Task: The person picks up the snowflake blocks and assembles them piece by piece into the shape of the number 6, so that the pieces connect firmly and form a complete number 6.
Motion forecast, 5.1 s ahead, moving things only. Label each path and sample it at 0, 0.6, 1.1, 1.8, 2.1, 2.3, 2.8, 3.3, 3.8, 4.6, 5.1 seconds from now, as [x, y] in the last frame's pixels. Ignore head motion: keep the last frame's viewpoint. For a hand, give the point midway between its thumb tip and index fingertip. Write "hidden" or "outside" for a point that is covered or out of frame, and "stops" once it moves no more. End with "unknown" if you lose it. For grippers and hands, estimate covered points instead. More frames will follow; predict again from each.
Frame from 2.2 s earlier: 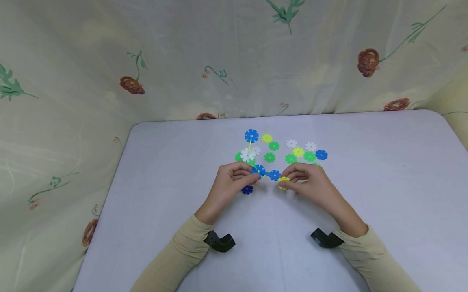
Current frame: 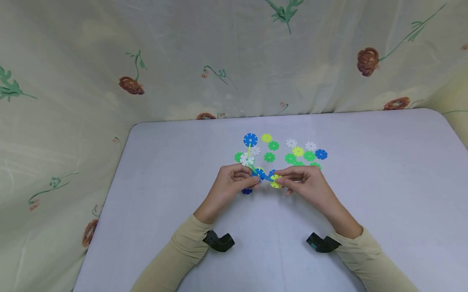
multicolored snowflake block chain: [252, 165] [250, 160] [247, 159] [242, 154] [242, 154] [242, 154] [241, 154] [241, 154] [242, 153] [246, 155] [248, 152]
yellow snowflake block: [276, 181] [274, 177] [269, 178] [261, 173] stops

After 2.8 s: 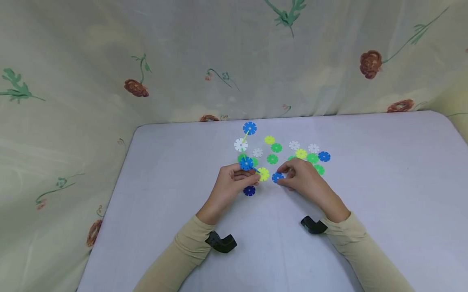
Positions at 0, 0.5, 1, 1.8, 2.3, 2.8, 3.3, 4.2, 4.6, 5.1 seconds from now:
blue snowflake block: [278, 178] [279, 181] [279, 175] [276, 177] [272, 178] [271, 178] [271, 176] [268, 173] stops
dark blue snowflake block: [249, 191] [249, 191] [249, 191] [249, 191] [249, 191] [249, 191] [249, 191] [249, 191] [249, 191] [259, 190]
right hand: [280, 176] [283, 177] [284, 173] [281, 176] [278, 180] [278, 179] [278, 177] [258, 184] [255, 185] [264, 185]

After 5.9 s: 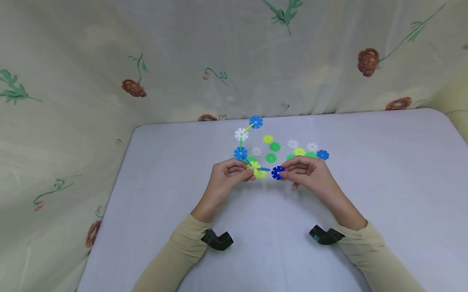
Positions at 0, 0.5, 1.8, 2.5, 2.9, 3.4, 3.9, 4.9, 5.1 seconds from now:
multicolored snowflake block chain: [241, 146] [245, 148] [247, 147] [249, 144] [246, 145] [244, 143] [235, 139] stops
yellow snowflake block: [254, 168] [257, 170] [255, 170] [255, 167] [250, 168] [247, 165] [240, 159] stops
blue snowflake block: [265, 170] [266, 173] [263, 174] [264, 171] [260, 173] [256, 170] [248, 165] stops
dark blue snowflake block: [278, 173] [276, 174] [272, 177] [272, 176] [268, 177] [264, 175] [257, 168] stops
left hand: [256, 170] [259, 171] [257, 170] [260, 172] [267, 176] [264, 174] [258, 169] stops
right hand: [283, 170] [281, 171] [278, 174] [279, 173] [274, 175] [271, 174] [266, 172] [269, 177] [273, 176]

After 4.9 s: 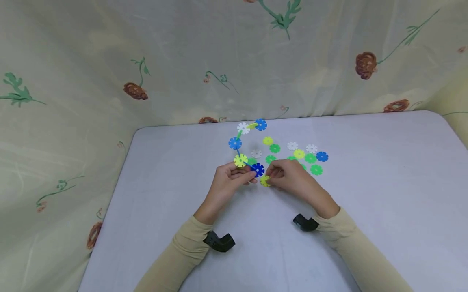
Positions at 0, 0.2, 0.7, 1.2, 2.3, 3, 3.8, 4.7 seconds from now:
multicolored snowflake block chain: [236, 141] [237, 141] [238, 141] [243, 143] [245, 142] stops
yellow snowflake block: [265, 181] [268, 180] [275, 170] [274, 172] [266, 176] stops
right hand: [270, 178] [273, 177] [280, 168] [277, 172] [273, 177] [272, 175] [297, 167] [315, 168]

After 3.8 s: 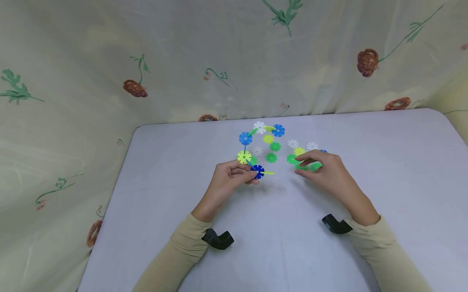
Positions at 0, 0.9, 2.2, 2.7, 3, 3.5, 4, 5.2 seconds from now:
green snowflake block: [316, 167] [318, 168] [287, 173] [282, 174] [281, 175] [279, 177] stops
right hand: [297, 165] [316, 167] [293, 172] [288, 173] [285, 174] stops

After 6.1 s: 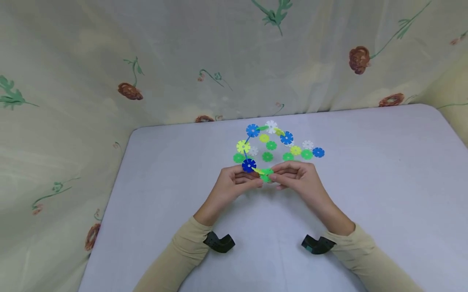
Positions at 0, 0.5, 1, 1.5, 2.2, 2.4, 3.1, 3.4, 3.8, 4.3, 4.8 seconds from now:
yellow snowflake block: [244, 147] [240, 142] [236, 139] [237, 139] [237, 139] [238, 139] [239, 140] [239, 140] [240, 141] [240, 142] [244, 136]
blue snowflake block: [246, 157] [240, 152] [237, 149] [238, 149] [238, 149] [239, 149] [240, 149] [240, 150] [240, 150] [240, 152] [243, 145]
dark blue snowflake block: [249, 165] [242, 162] [239, 158] [238, 159] [239, 159] [240, 159] [241, 159] [240, 158] [240, 160] [240, 161] [242, 154]
yellow snowflake block: [258, 171] [250, 169] [246, 165] [247, 166] [247, 166] [248, 167] [249, 166] [248, 166] [248, 167] [248, 169] [248, 163]
green snowflake block: [266, 175] [258, 173] [255, 170] [255, 171] [256, 171] [256, 171] [257, 172] [257, 172] [256, 173] [256, 174] [254, 170]
green snowflake block: hidden hidden [298, 166] [296, 164] [287, 173] [280, 171] [270, 171] [268, 171] [266, 173] stops
left hand: [264, 177] [260, 172] [256, 171] [256, 171] [257, 171] [257, 171] [257, 172] [257, 172] [257, 173] [257, 174] [261, 172]
right hand: [274, 172] [266, 172] [288, 165] [296, 163] [290, 170] [283, 169] [275, 171] [275, 172] [273, 173] stops

